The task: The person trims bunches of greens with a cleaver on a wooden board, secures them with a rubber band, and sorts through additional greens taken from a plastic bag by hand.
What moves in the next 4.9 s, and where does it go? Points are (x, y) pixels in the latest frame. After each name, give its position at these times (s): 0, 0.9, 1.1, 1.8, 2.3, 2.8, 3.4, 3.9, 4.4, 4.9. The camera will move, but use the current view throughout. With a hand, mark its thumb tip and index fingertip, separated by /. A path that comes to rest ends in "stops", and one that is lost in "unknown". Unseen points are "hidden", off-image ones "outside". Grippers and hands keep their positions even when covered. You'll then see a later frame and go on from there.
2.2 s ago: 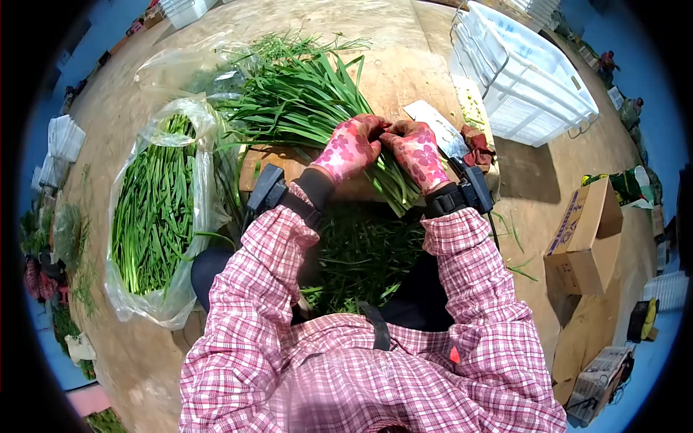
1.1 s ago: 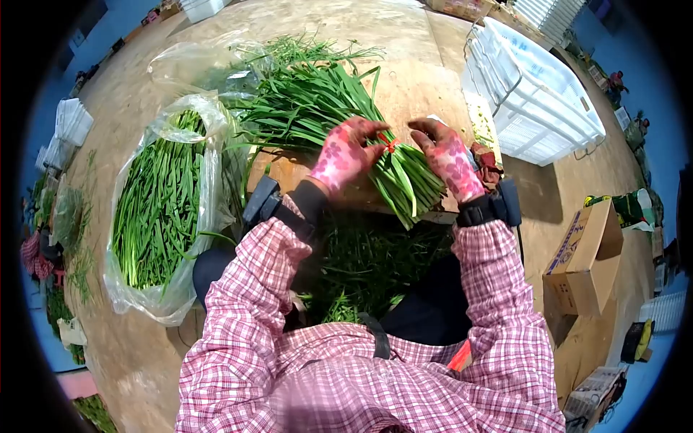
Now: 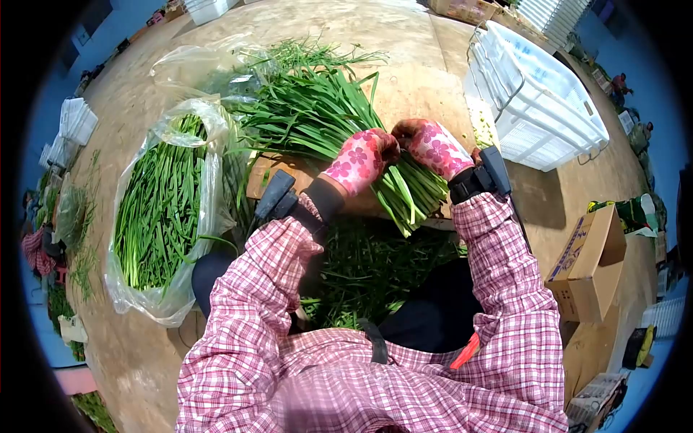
bunch of greens tied with red band: (334, 122) (345, 130) (335, 124) (329, 115) (305, 129) (303, 129) (309, 129) stops
cleaver with black handle: hidden (454, 153) (456, 154) (487, 148) (435, 147) (432, 143) (432, 141) (428, 135) (424, 125) (466, 136)
left hand: (391, 156)/(394, 148) (403, 196)/(437, 148) (398, 192)/(426, 130) (404, 168)/(420, 123) (407, 170)/(400, 135) (404, 171)/(401, 135) (405, 166)/(400, 139) (406, 169)/(401, 139) (405, 168)/(400, 142) (407, 171)/(400, 135)
right hand: (402, 139)/(400, 136) (477, 197)/(477, 172) (477, 196)/(482, 171) (484, 193)/(488, 175) (436, 189)/(446, 181) (429, 180)/(439, 184) (428, 179)/(438, 194) (429, 187)/(432, 184) (430, 183)/(431, 178) (465, 175)/(462, 179)

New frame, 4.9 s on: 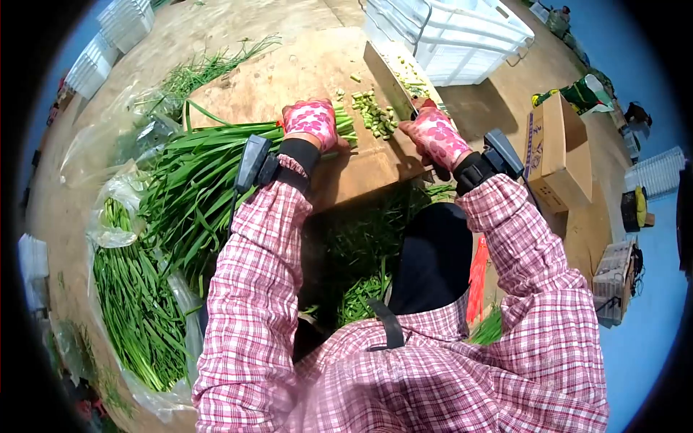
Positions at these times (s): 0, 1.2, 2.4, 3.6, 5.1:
bunch of greens tied with red band: (227, 157) (235, 159) (297, 216) (114, 364) outside
cleaver with black handle: (392, 87) (369, 121) stops
left hand: (345, 148)/(321, 114) (308, 206)/(306, 192) (318, 228)/(340, 227) (181, 345)/(141, 313) unknown
right hand: (407, 129)/(406, 134) (342, 114)/(335, 80) (364, 246)/(357, 243) (189, 378)/(138, 391) outside

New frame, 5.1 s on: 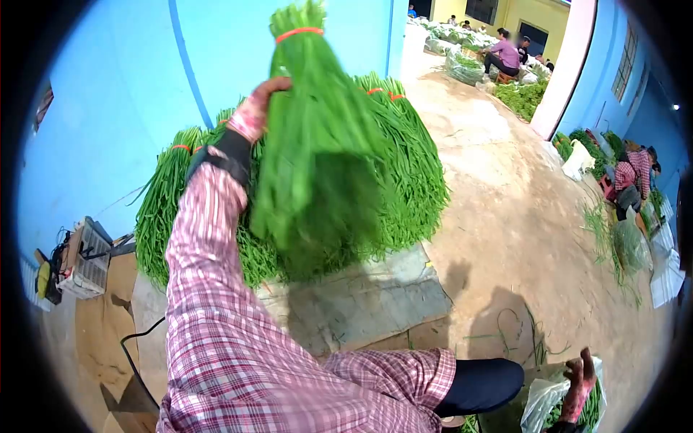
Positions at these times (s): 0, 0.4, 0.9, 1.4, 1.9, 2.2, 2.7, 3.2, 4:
bunch of greens tied with red band: (312, 135) (264, 141) (338, 153) hidden hidden hidden hidden hidden hidden
left hand: (281, 88)/(289, 81) (275, 152)/(275, 131) (362, 182)/(366, 153) (563, 403)/(585, 387) unknown
right hand: (581, 362)/(585, 351) (567, 404)/(568, 400) outside unknown

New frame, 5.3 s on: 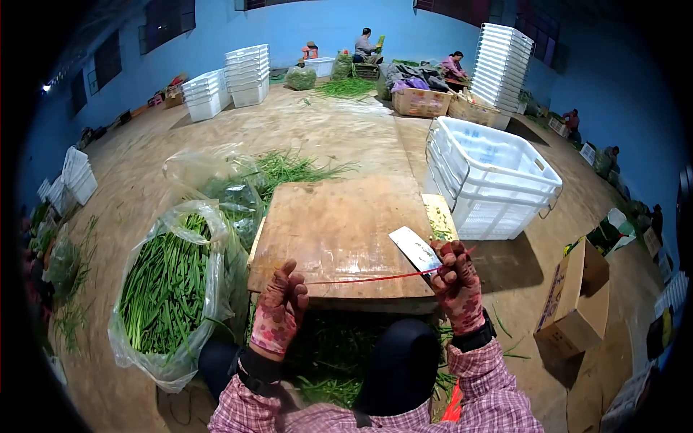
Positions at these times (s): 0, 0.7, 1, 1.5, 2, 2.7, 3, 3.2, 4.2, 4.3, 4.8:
red tie strip: (368, 279) (350, 247) (351, 239) (358, 242) stops
clear plastic bag of greens: (171, 292) (171, 292) (171, 292) (171, 292) (174, 308) (162, 314) (157, 323) (159, 321) (162, 321) (162, 320) (168, 319)
left hand: (278, 272)/(289, 266) (291, 245)/(294, 248) (309, 233)/(308, 231) (225, 262)/(224, 247) (128, 366)/(120, 368) (107, 359)/(99, 353) (103, 374)/(100, 366) (102, 372)/(99, 365) (104, 376)/(102, 370) (104, 376)/(104, 371) (110, 380)/(109, 375)
right hand: (464, 256)/(455, 243) (423, 239)/(415, 228) (389, 227)/(386, 225) (398, 218)/(400, 212) (181, 296)/(172, 294) (136, 329)/(136, 328) (138, 344)/(129, 342) (143, 349)/(129, 347) (147, 350)/(134, 350) stops

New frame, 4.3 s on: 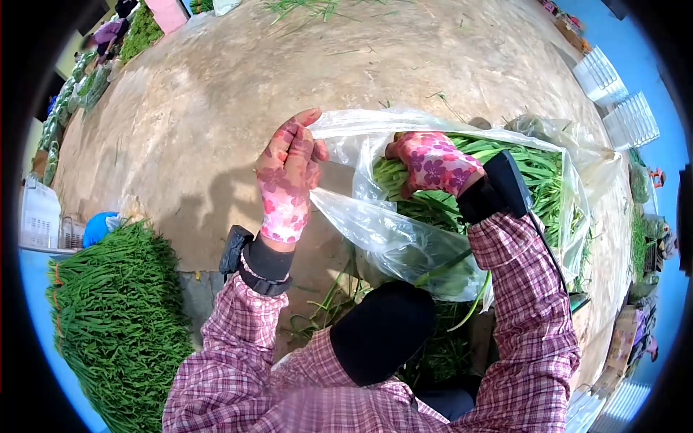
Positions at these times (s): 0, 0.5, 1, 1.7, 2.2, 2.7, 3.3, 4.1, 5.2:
loose bunch of long greens: (455, 175) (460, 182) (475, 193) (628, 231) hidden (537, 432) outside (546, 407) (510, 409)
left hand: (309, 130)/(314, 115) (303, 132)/(310, 120) (425, 177)/(430, 159) (444, 209)/(443, 146) (527, 323)/(545, 320) (518, 423)/(521, 426) outside (549, 413)/(568, 395) (522, 408)/(540, 394)
right hand: (411, 187)/(391, 157) (408, 192)/(391, 166) (451, 179)/(451, 146) unknown

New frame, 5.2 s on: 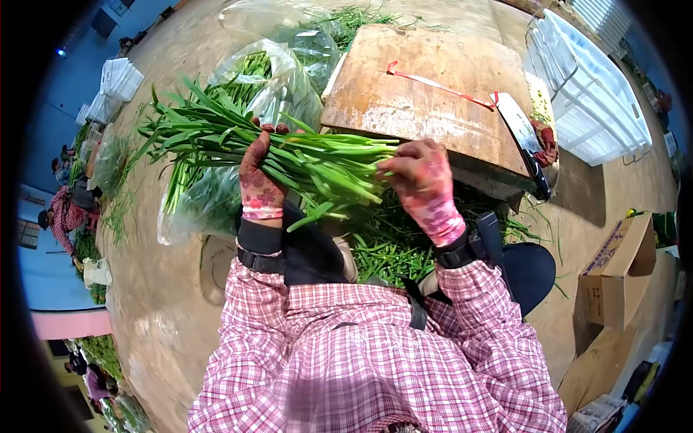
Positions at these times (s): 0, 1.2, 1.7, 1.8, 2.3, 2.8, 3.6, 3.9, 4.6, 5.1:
loose bunch of long greens: (271, 149) (275, 144) (278, 146) (268, 146) (227, 136) (260, 145) (258, 147) (254, 159) (269, 145) (285, 145)
few stray green leaves: hidden (407, 190) (411, 182) (433, 163) (414, 237) hidden hidden hidden hidden hidden
left hand: (258, 139)/(258, 117) (269, 128)/(275, 125) (270, 128)/(279, 120) (262, 128)/(269, 122) (225, 124)/(223, 115) (254, 134)/(250, 117) (273, 154)/(267, 125) (253, 165)/(241, 130) (242, 129)/(249, 120) (271, 128)/(280, 120)
right hand: (387, 175)/(387, 162) (414, 177)/(409, 168) (406, 177)/(405, 167) (413, 178)/(417, 165) (429, 223)/(425, 205) (459, 120)/(456, 121) (375, 145)/(367, 123) (402, 156)/(399, 152) (392, 166)/(392, 141) (363, 164)/(356, 158)

